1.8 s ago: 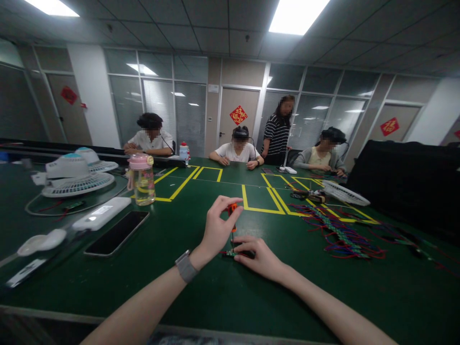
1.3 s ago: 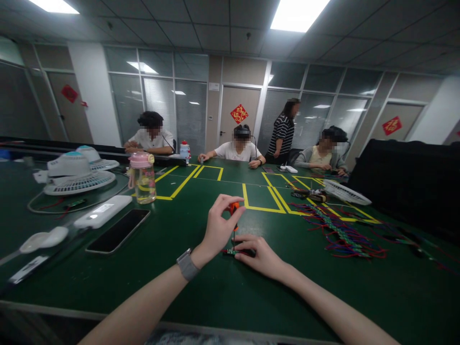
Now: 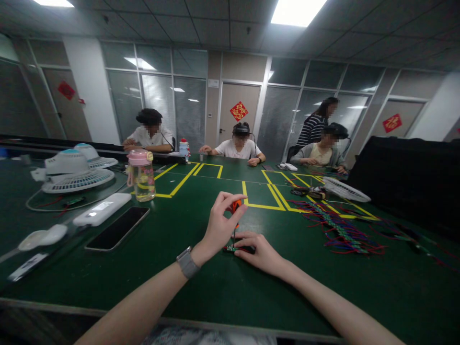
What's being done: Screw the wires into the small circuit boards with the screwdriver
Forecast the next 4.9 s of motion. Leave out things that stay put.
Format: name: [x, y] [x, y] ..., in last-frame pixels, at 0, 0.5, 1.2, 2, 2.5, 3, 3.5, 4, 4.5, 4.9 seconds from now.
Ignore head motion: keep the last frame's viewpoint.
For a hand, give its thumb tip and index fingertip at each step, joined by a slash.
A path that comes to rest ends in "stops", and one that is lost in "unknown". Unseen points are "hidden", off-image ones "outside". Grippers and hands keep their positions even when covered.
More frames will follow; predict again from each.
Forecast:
orange and black screwdriver: [235, 217] [236, 214] [234, 216] [234, 212] [236, 212] [233, 214] [226, 207] [222, 238] stops
left hand: [243, 205]/[247, 197] [238, 201]/[245, 195] [243, 206]/[244, 197] [238, 202]/[241, 189] [238, 203]/[243, 191] [240, 204]/[241, 195] [237, 205]/[239, 205] [228, 251]/[229, 247] stops

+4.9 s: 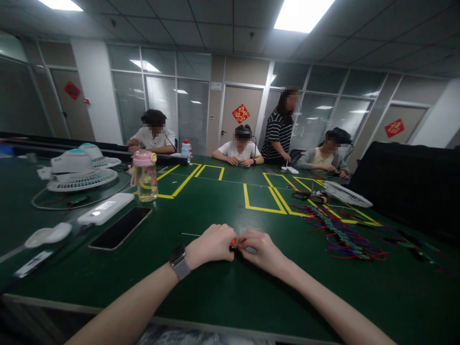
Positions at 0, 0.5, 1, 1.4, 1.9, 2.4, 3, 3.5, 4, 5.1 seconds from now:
orange and black screwdriver: [224, 242] [211, 205] [211, 205] [215, 209] [214, 207] [215, 208] stops
small circuit board with red wire: [234, 249] [236, 245] [246, 255] [356, 280] [373, 277] [371, 280] [371, 279] [369, 281] [369, 268] [363, 260]
left hand: [231, 253]/[230, 249] [228, 203]/[229, 205] [226, 201]/[227, 205] [231, 206]/[232, 207] [228, 206]/[230, 204] [230, 207]/[231, 204] [230, 207]/[232, 205] [231, 208]/[233, 207] stops
right hand: [240, 250]/[238, 256] [238, 245]/[237, 252] [253, 260]/[251, 264] [365, 294]/[361, 287] [379, 289]/[382, 288] [375, 288]/[378, 291] [374, 289]/[377, 292] [370, 281]/[371, 288] [375, 286]/[369, 272] unknown

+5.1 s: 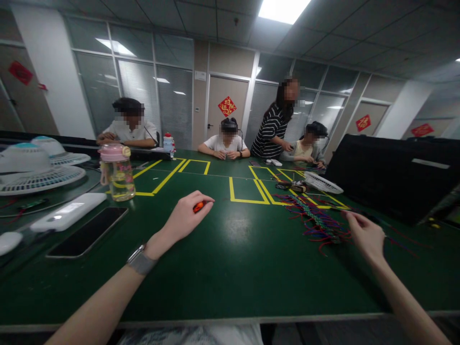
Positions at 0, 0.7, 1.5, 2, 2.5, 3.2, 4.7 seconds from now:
orange and black screwdriver: [198, 207] [199, 210] [200, 210] [199, 211] [200, 210] [201, 205] [214, 218]
small circuit board with red and blue wires: hidden hidden hidden [254, 194] [245, 199] [215, 247] [216, 247]
left hand: [213, 204]/[214, 204] [214, 206]/[217, 207] [214, 205]/[216, 207] [214, 206]/[217, 207] [214, 206]/[217, 207] [207, 196]/[213, 188] [220, 210]/[223, 210]

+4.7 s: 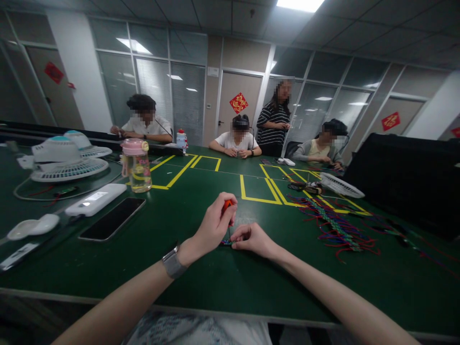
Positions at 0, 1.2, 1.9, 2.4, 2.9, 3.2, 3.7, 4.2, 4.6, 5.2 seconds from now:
orange and black screwdriver: [229, 215] [232, 209] [217, 198] [222, 202] [224, 204] [230, 209] [240, 216] [238, 214] [238, 212] [234, 213]
left hand: [234, 206]/[237, 206] [247, 208]/[250, 207] [223, 184]/[220, 181] [227, 191]/[224, 186] [229, 193]/[227, 188] [238, 204]/[237, 196] [252, 216]/[256, 207] [251, 214]/[253, 199] [250, 209]/[251, 201] [248, 207]/[245, 199]

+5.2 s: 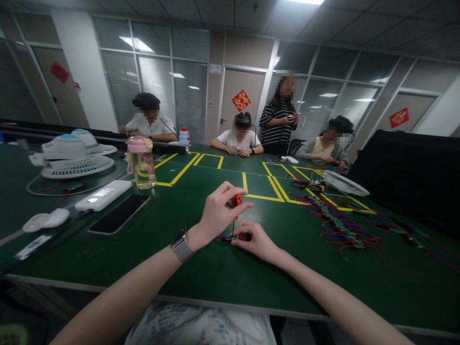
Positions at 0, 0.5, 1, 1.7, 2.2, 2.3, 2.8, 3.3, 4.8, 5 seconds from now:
left hand: [250, 202]/[248, 194] [245, 197]/[249, 195] [241, 193]/[250, 194] [246, 196]/[254, 192] [248, 200]/[259, 193] [248, 199]/[260, 194] [249, 201]/[259, 194] [248, 200]/[253, 194] [241, 195]/[251, 188] [243, 195]/[250, 185]

